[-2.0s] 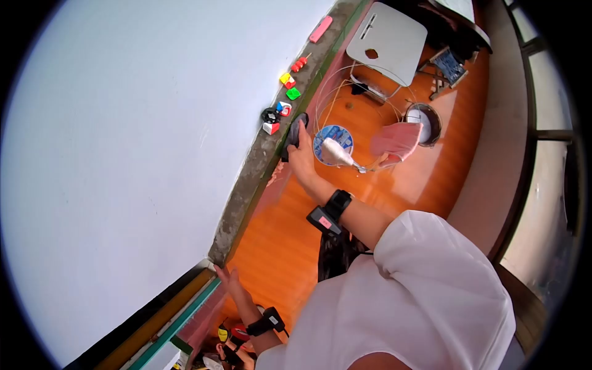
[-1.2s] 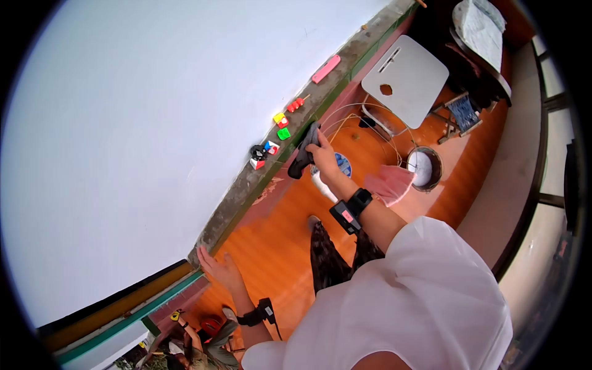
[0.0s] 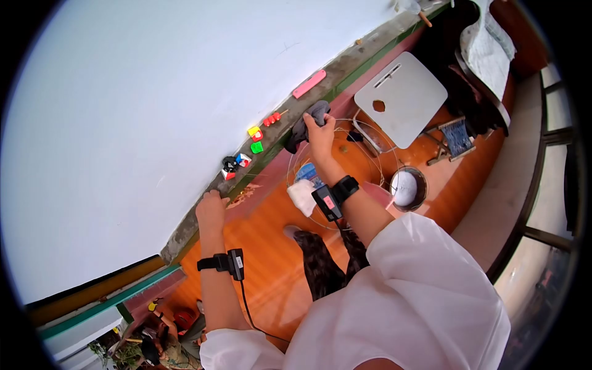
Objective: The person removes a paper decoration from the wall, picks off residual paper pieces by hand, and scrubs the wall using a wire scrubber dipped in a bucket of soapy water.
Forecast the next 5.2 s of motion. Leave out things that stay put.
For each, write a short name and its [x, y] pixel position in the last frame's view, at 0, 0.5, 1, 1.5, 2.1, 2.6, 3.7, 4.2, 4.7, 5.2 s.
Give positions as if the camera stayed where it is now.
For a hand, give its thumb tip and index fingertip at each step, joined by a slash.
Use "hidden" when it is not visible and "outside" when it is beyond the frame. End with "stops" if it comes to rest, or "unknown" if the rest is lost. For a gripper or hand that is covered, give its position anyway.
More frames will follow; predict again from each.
gray and pink cleaning cloth: [304, 126] [323, 107] [361, 73] [359, 77] [316, 116] [268, 226] [216, 237] [235, 213] [235, 213] [302, 238]
left hand: [228, 200]/[217, 198] [228, 200]/[217, 199] [228, 201]/[217, 200] [228, 200]/[217, 199] [229, 199]/[218, 198] [235, 221]/[225, 222] [201, 236]/[204, 234] [219, 210]/[221, 208] [217, 209]/[219, 208] [295, 234]/[295, 229]
right hand: [305, 114]/[316, 115] [322, 101]/[334, 99] [353, 85]/[365, 72] [355, 80]/[368, 68] [309, 127]/[324, 109] [272, 221]/[272, 214] [346, 258]/[346, 246] [353, 249]/[352, 240] [365, 244]/[364, 236] [315, 242]/[317, 222]

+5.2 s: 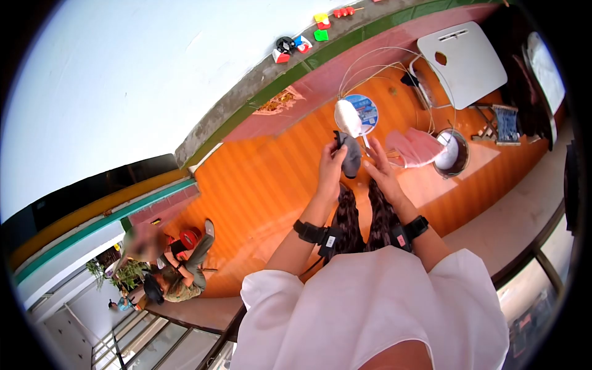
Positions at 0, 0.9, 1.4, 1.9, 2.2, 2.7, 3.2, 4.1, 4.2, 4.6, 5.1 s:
gray and pink cleaning cloth: [350, 154] [260, 112] [268, 105] [257, 115] [244, 133] [205, 160] [308, 101] [282, 209] [277, 211] [253, 193] [231, 194]
left hand: [344, 146]/[342, 143] [260, 263]/[259, 258] [260, 263]/[259, 258] [265, 259]/[265, 255] [280, 278]/[281, 274] [277, 283]/[278, 280] [274, 244]/[274, 239] [264, 215]/[273, 200] [259, 214]/[270, 199] [250, 201]/[248, 194] [230, 198]/[243, 191]
right hand: [366, 161]/[372, 140] [267, 101]/[266, 94] [277, 91]/[273, 89] [265, 99]/[261, 98] [250, 116]/[243, 119] [209, 147]/[203, 149] [314, 85]/[309, 86] [290, 197]/[286, 184] [283, 191]/[284, 184] [247, 183]/[246, 174] [236, 202]/[238, 195]

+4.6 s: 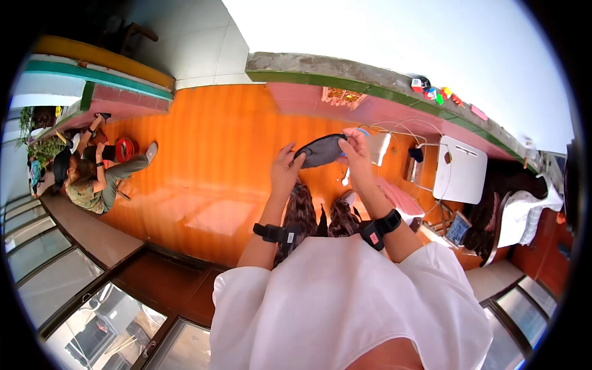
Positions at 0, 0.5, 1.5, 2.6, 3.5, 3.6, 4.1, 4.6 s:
gray and pink cleaning cloth: [321, 151] [290, 136] [255, 88] [268, 91] [260, 93] [265, 91] [274, 87] [285, 90]
left hand: [302, 155]/[296, 147] [288, 138]/[299, 141] [275, 85]/[258, 80] [287, 93]/[272, 83] [275, 91]/[263, 85] [286, 94]/[273, 86] [278, 84]/[266, 80] [305, 89]/[292, 84]
right hand: [341, 141]/[343, 133] [296, 147]/[299, 141] [318, 78]/[310, 64] [319, 76]/[310, 65] [321, 75]/[312, 63] [320, 75]/[312, 64] [324, 76]/[317, 65] [328, 72]/[320, 64]

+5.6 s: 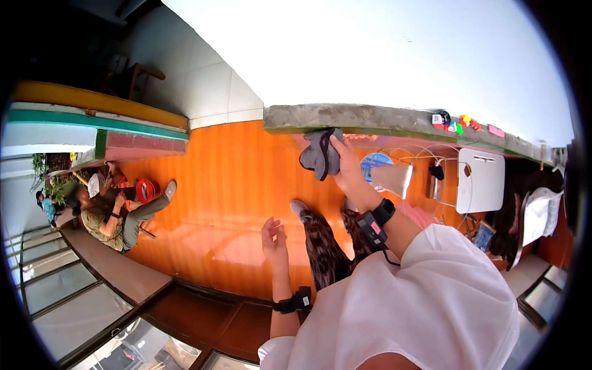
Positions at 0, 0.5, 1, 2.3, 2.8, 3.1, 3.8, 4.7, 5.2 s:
gray and pink cleaning cloth: [321, 154] [295, 154] [383, 149] [399, 147] [403, 145] [418, 149] [447, 148] [474, 150] [382, 175]
left hand: [281, 228]/[273, 219] [280, 267]/[272, 260] [285, 244]/[281, 236] [297, 237]/[294, 229] [301, 232]/[298, 225] [305, 235]/[302, 229] [305, 229]/[303, 223] [296, 243]/[294, 239] [327, 228]/[325, 218]
right hand: [333, 137]/[332, 138] [300, 141]/[297, 139] [396, 135]/[389, 133] [416, 142]/[415, 137] [421, 142]/[421, 137] [427, 146]/[428, 142] [458, 147]/[466, 145] [485, 148]/[488, 147] [397, 170]/[393, 158]

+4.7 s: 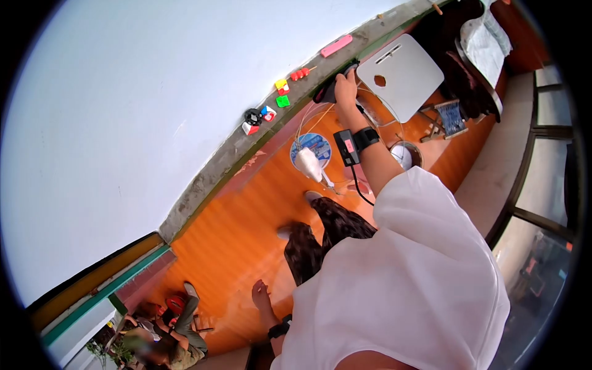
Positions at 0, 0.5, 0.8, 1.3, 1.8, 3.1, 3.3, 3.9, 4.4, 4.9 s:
gray and pink cleaning cloth: [332, 88] [260, 204] [291, 250] [323, 251] [312, 241] [357, 209] [363, 206] [348, 217] [322, 228] [293, 240]
left hand: [262, 283]/[261, 280] [263, 266]/[258, 259] [284, 267]/[269, 255] [322, 259]/[321, 253] [310, 252]/[302, 239] [359, 198]/[345, 187] [365, 194]/[354, 185] [352, 217]/[338, 209] [323, 232]/[315, 228] [293, 239]/[288, 233]
right hand: [340, 76]/[347, 66] [264, 191]/[259, 180] [294, 239]/[290, 238] [347, 238]/[341, 230] [413, 189]/[409, 185] [406, 132]/[405, 128] [411, 132]/[409, 128] [407, 159]/[403, 154] [328, 230]/[330, 220] [309, 236]/[313, 225]

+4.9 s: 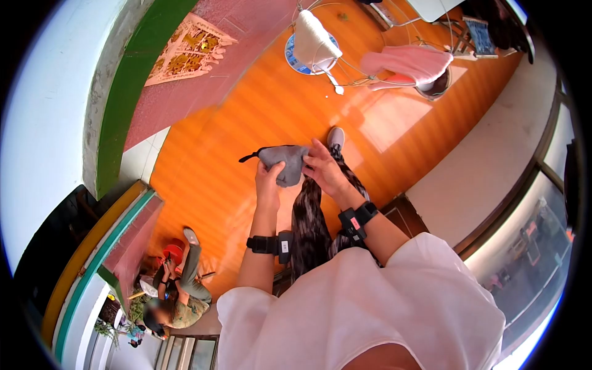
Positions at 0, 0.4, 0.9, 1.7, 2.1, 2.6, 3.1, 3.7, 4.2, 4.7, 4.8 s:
gray and pink cleaning cloth: [284, 163] [298, 137] [272, 115] [280, 71] [279, 85] [285, 95] [295, 96] stops
pink and gold paper decoration: [190, 51] [190, 51] [190, 51] [184, 55] [180, 42] [189, 43] [187, 41] [187, 51] [182, 55] [187, 60] [189, 59]
left hand: [283, 160]/[276, 152] [297, 142]/[296, 141] [252, 120]/[249, 124] [272, 63]/[276, 60] [279, 79]/[282, 75] [288, 91]/[288, 85] [300, 95]/[298, 88] stops
right hand: [310, 154]/[315, 138] [311, 142]/[319, 136] [280, 114]/[276, 107] [236, 63]/[234, 51] [198, 30]/[205, 18] [193, 30]/[195, 27] [192, 30]/[193, 29] [192, 43]/[194, 42] [184, 66]/[180, 55] [175, 71]/[173, 63] [176, 68]/[174, 61]

